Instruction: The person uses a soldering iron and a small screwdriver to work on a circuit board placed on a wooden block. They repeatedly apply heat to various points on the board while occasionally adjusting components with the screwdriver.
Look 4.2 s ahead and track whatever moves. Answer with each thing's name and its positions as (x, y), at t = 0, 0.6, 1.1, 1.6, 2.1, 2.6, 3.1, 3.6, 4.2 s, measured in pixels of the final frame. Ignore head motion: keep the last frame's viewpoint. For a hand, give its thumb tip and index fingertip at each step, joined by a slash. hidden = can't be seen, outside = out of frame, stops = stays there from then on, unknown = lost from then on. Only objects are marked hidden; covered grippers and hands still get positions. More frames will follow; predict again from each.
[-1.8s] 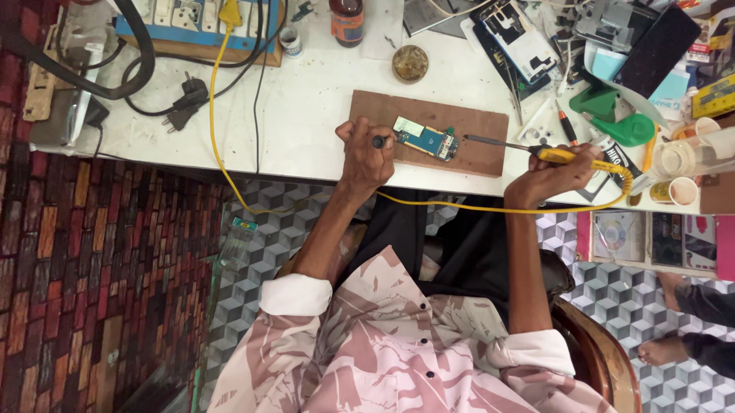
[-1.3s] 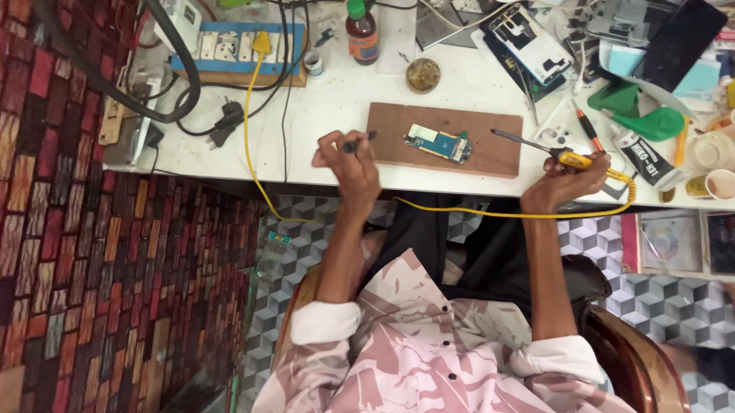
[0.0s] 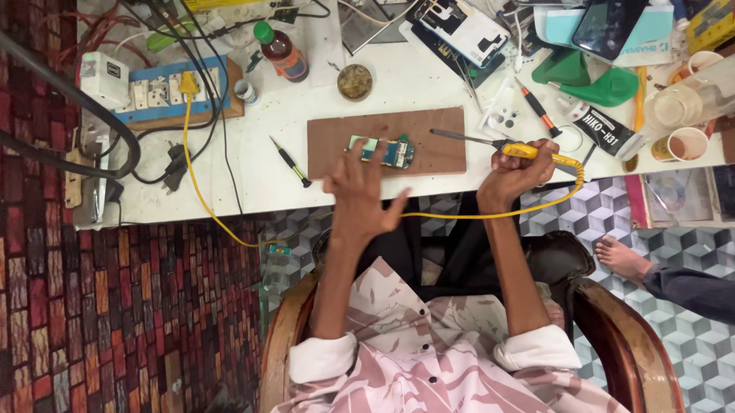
blue phone circuit board: (381, 151) (384, 154) (368, 140) (371, 147) (359, 155) (361, 160) (365, 164) (367, 163) (370, 158)
left hand: (409, 189)/(381, 142) (366, 172)/(367, 133) (352, 154)/(358, 127) (365, 168)/(367, 131) (343, 172)/(343, 141) (364, 205)/(356, 156) (357, 186)/(355, 174) (358, 159)/(349, 160) (364, 180)/(362, 146)

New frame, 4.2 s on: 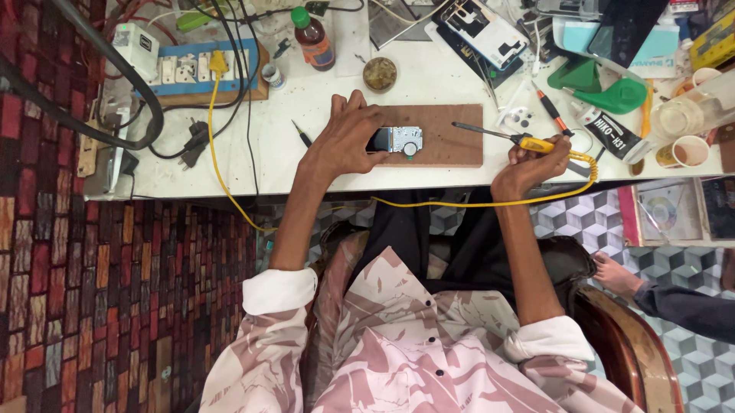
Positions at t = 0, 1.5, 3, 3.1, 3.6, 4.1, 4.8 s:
yellow soldering iron: (533, 143) (539, 142) (543, 141) (542, 141) (543, 142) (545, 141) (549, 136)
blue phone circuit board: (393, 140) (381, 126) (388, 129) (390, 132) stops
left hand: (385, 161)/(385, 128) (369, 138)/(380, 121) (436, 176)/(429, 135) (434, 165)/(431, 141) (430, 176)/(426, 145) (414, 173)/(424, 167) (359, 126)/(354, 123)

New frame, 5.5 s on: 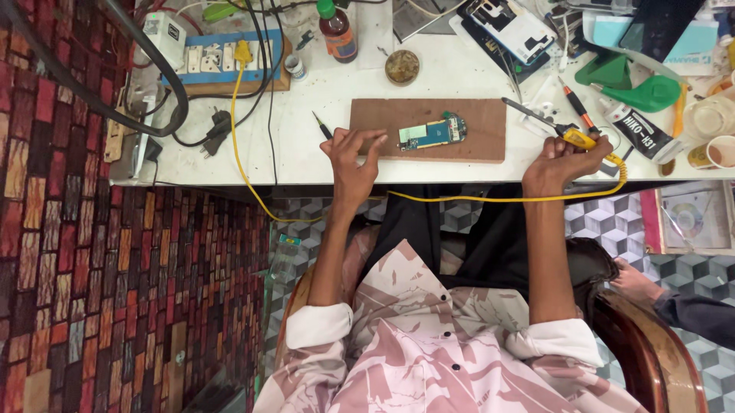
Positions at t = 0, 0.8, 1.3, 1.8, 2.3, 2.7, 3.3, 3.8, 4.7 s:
left hand: (384, 140)/(383, 134) (387, 156)/(395, 148) (383, 160)/(396, 146) (375, 155)/(384, 133) (391, 135)/(390, 134) (393, 142)/(398, 131) (397, 140)/(401, 130) (387, 122)/(391, 115) (404, 133)/(422, 116)

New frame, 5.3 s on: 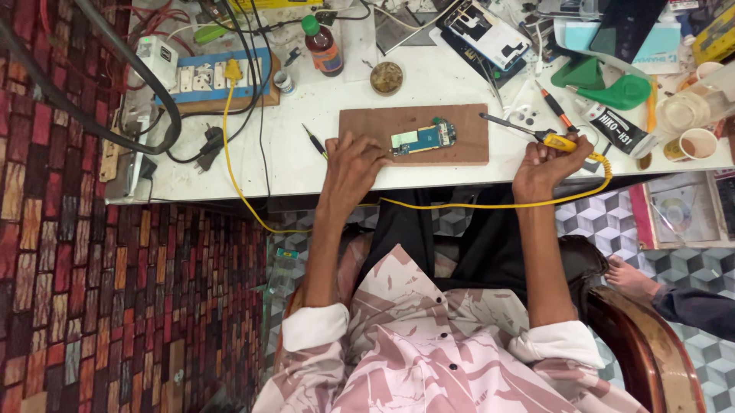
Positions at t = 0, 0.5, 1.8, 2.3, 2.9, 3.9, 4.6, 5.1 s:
yellow soldering iron: (556, 141) (556, 141) (556, 141) (552, 143) (535, 143) (530, 144) (536, 143) (538, 140)
left hand: (387, 161)/(382, 155) (400, 181)/(384, 141) (393, 151)/(390, 146) (399, 158)/(397, 155) (400, 150)/(398, 147) (413, 158)/(408, 160) (409, 163)/(383, 127) (400, 160)/(405, 128)
right hand: (586, 136)/(568, 139) (586, 136)/(568, 140) (589, 135)/(570, 139) (587, 138)/(567, 140) (579, 136)/(553, 142) (570, 141)/(546, 142) (578, 140)/(551, 139) (579, 135)/(551, 139)

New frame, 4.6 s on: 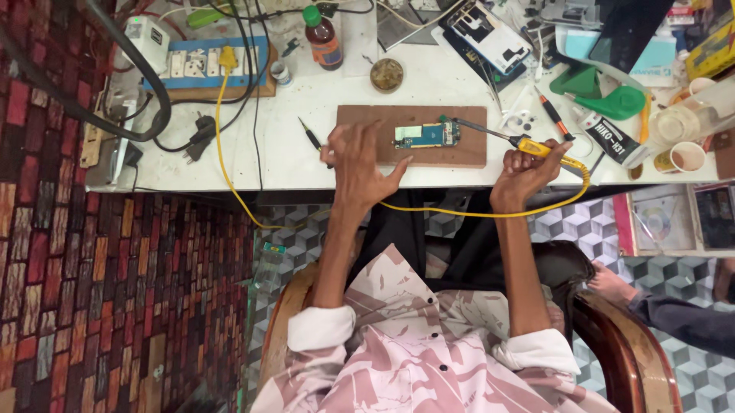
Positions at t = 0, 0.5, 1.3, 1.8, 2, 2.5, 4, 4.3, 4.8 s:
yellow soldering iron: (531, 147) (533, 144) (550, 108) (556, 86) (519, 49) (449, 57) (440, 60) stops
left hand: (405, 160)/(380, 122) (396, 157)/(402, 124) (323, 173)/(320, 137) (314, 176)/(330, 150) (314, 168)/(329, 153) (318, 171)/(333, 154) (327, 201)/(331, 143) (319, 196)/(328, 141) (316, 191)/(321, 138)
right hand: (572, 147)/(546, 144) (574, 142)/(546, 144) (593, 106)/(564, 108) (594, 84)/(570, 82) (555, 45)/(529, 42) (480, 44)/(462, 52) (461, 48)/(445, 54) stops

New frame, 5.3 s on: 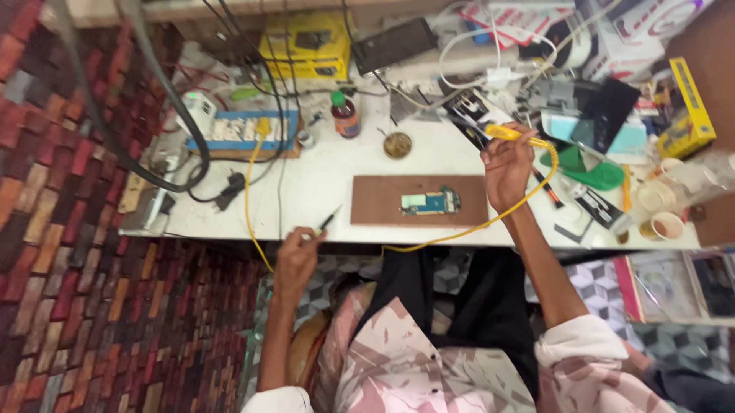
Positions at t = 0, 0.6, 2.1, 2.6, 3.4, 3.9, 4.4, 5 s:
yellow soldering iron: (500, 132) (527, 205) (517, 214) (513, 216) (507, 217) (513, 197) (503, 202) (495, 205)
small black and green screwdriver: (324, 226) (339, 173) (394, 182) (400, 188) stops
left hand: (316, 243)/(326, 231) (331, 174)/(336, 167) (390, 174)/(399, 175) (397, 178)/(406, 177) (399, 184)/(403, 181) (402, 190)/(408, 182) stops
right hand: (534, 137)/(508, 131) (561, 209)/(535, 204) (552, 216)/(524, 211) (548, 214)/(520, 213) (543, 211)/(518, 213) (554, 192)/(525, 198) (538, 192)/(515, 201) (531, 194)/(507, 205)

